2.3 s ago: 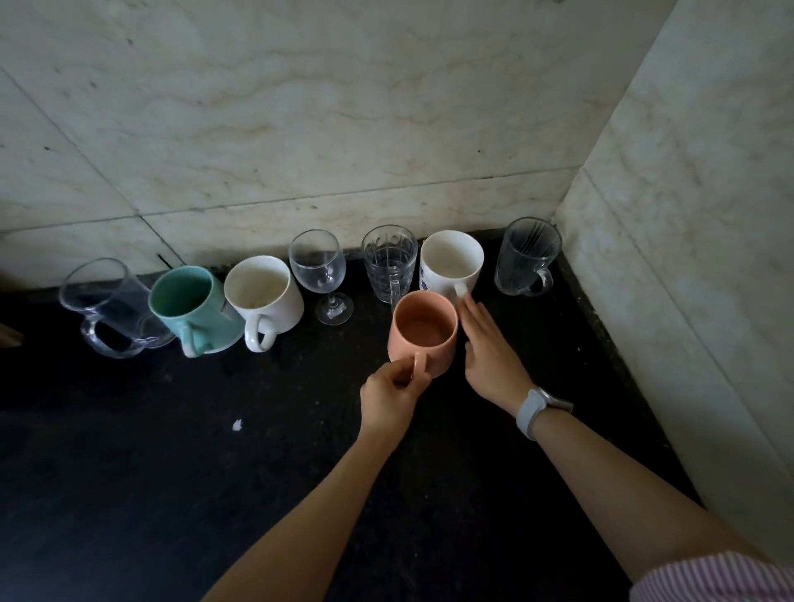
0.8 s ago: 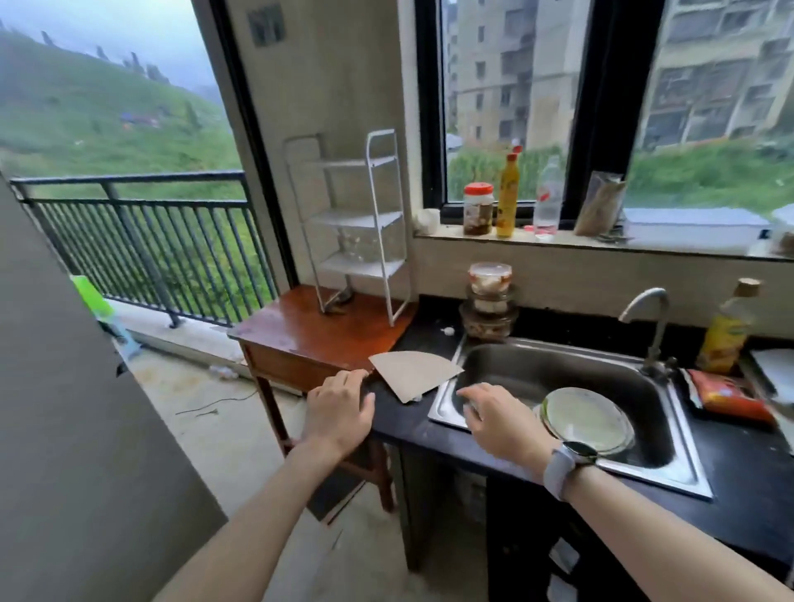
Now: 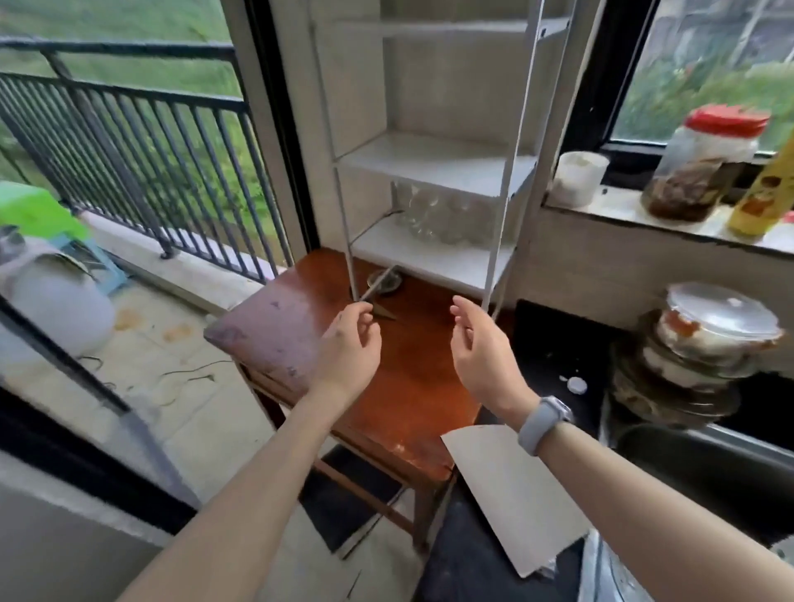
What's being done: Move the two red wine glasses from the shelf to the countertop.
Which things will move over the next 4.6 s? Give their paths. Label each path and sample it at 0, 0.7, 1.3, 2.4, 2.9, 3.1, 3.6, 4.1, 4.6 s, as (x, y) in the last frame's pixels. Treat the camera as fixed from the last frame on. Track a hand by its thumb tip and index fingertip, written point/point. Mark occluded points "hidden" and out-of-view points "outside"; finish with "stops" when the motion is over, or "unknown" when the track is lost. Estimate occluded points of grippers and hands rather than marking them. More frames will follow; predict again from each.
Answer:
clear wine glass: (426, 213) (426, 213) (393, 224) hidden hidden hidden hidden hidden hidden
clear wine glass: (463, 221) (463, 221) (428, 227) hidden hidden hidden hidden hidden hidden
left hand: (374, 325)/(370, 307) (433, 218)/(419, 197) (397, 227)/(391, 218) unknown
right hand: (455, 326)/(453, 296) (452, 233)/(465, 207) (412, 242)/(434, 229) unknown

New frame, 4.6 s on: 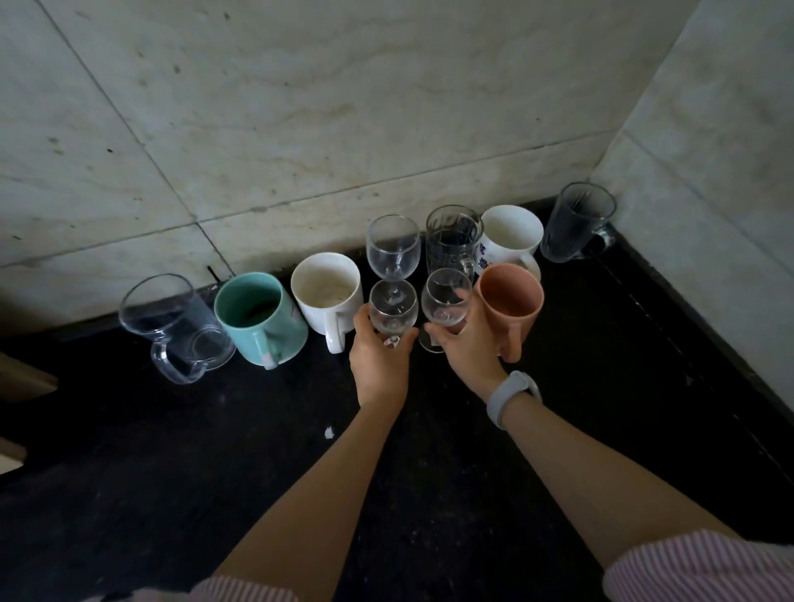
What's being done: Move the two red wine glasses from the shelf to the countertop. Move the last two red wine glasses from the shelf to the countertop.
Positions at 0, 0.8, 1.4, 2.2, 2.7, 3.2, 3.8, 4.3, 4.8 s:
left hand: (416, 329)/(382, 307) outside unknown
right hand: (425, 326)/(453, 286) outside/(32, 561) unknown

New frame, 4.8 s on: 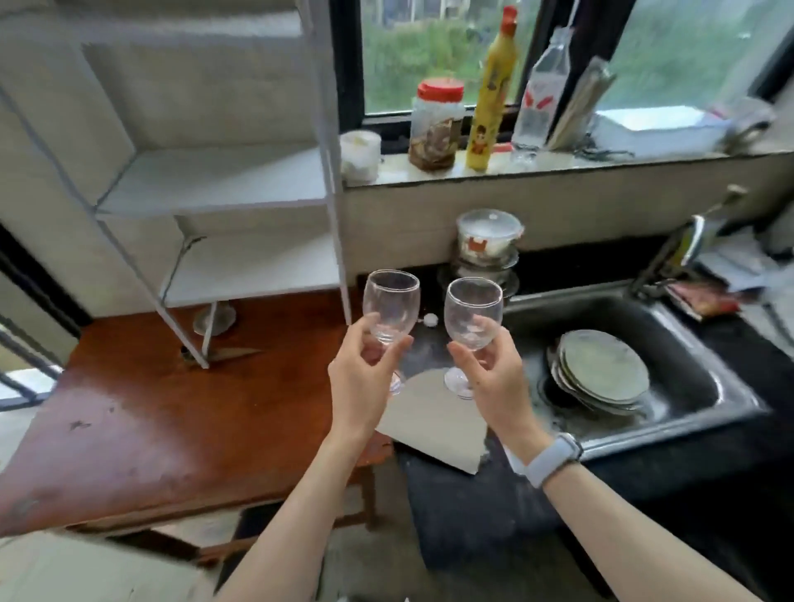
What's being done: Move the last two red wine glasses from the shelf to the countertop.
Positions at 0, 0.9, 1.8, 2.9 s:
clear wine glass: (391, 319) outside outside outside
clear wine glass: (471, 325) hidden hidden outside

